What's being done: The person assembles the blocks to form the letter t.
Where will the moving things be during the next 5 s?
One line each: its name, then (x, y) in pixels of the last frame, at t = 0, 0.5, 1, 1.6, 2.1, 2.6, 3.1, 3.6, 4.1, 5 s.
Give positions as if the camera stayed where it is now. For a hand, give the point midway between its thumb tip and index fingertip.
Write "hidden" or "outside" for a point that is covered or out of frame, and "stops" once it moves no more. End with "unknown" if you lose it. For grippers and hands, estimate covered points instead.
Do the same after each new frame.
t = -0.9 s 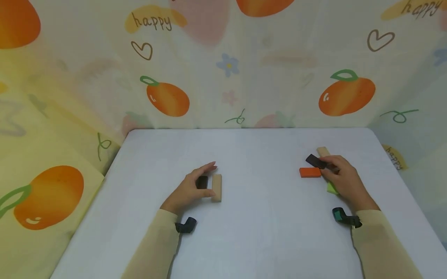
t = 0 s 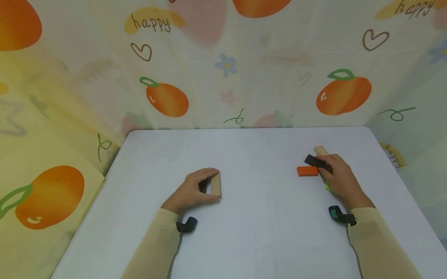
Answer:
long light wooden block: (216, 185) (227, 187) (241, 193) (248, 194) stops
dark brown block: (315, 162) (315, 161) (316, 160) (308, 159) (285, 168) (270, 174) (261, 174) (257, 176) stops
left hand: (216, 185) (225, 186) (240, 192) (246, 194) (246, 197) stops
right hand: (313, 164) (314, 163) (314, 162) (305, 161) (284, 168) (268, 173) (257, 173) (254, 175) stops

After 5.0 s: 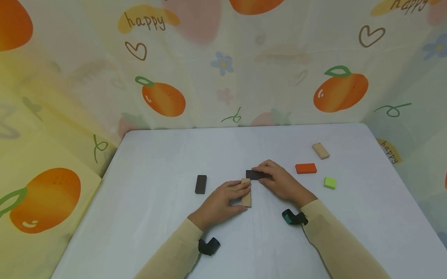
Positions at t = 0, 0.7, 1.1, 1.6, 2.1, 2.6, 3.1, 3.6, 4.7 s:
dark brown block: (201, 184) (201, 184) (201, 184) (201, 184) (201, 184) (200, 184) (207, 180) (208, 180) (223, 174)
left hand: (244, 197) (237, 185) (222, 170) (200, 159) (197, 163) (198, 177) (205, 179) (207, 179) (222, 174)

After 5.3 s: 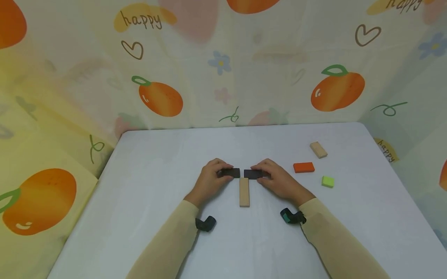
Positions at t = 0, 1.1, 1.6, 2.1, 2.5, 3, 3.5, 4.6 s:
left hand: (229, 172) (232, 174) (240, 182) (245, 188) stops
right hand: (250, 174) (250, 174) (251, 173) (253, 172) (261, 164) (275, 151) (296, 140) (310, 148)

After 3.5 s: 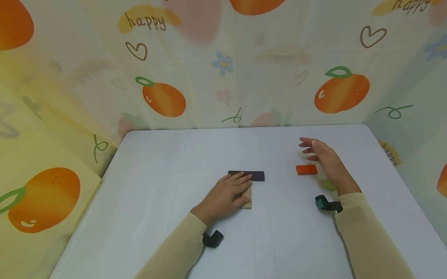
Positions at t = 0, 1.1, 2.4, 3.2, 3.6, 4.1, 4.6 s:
short light wooden block: hidden (319, 153) (315, 153) (298, 153) (284, 157) (270, 160) (259, 159)
right hand: (299, 142) (313, 150) (312, 153) (295, 153) (281, 157) (268, 160) (257, 158)

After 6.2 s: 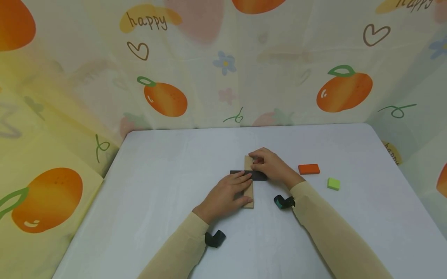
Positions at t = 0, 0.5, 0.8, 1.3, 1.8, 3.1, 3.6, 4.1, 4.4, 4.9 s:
right hand: (246, 160) (245, 160) (244, 158) (251, 149) (267, 142) (318, 154) (333, 164) (326, 181) (326, 183) (323, 183)

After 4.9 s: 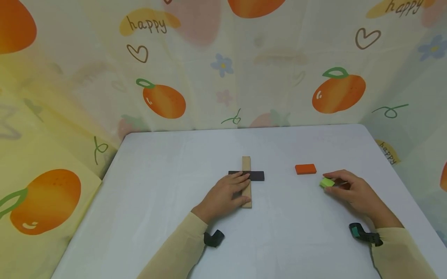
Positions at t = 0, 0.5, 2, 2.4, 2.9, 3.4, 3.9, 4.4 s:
small lime green block: (327, 183) (317, 184) (276, 206) (267, 212) (258, 215) (257, 215) (254, 215) (252, 214)
right hand: (319, 182) (309, 184) (270, 207) (260, 213) (250, 216) (255, 213) (252, 215) (250, 214)

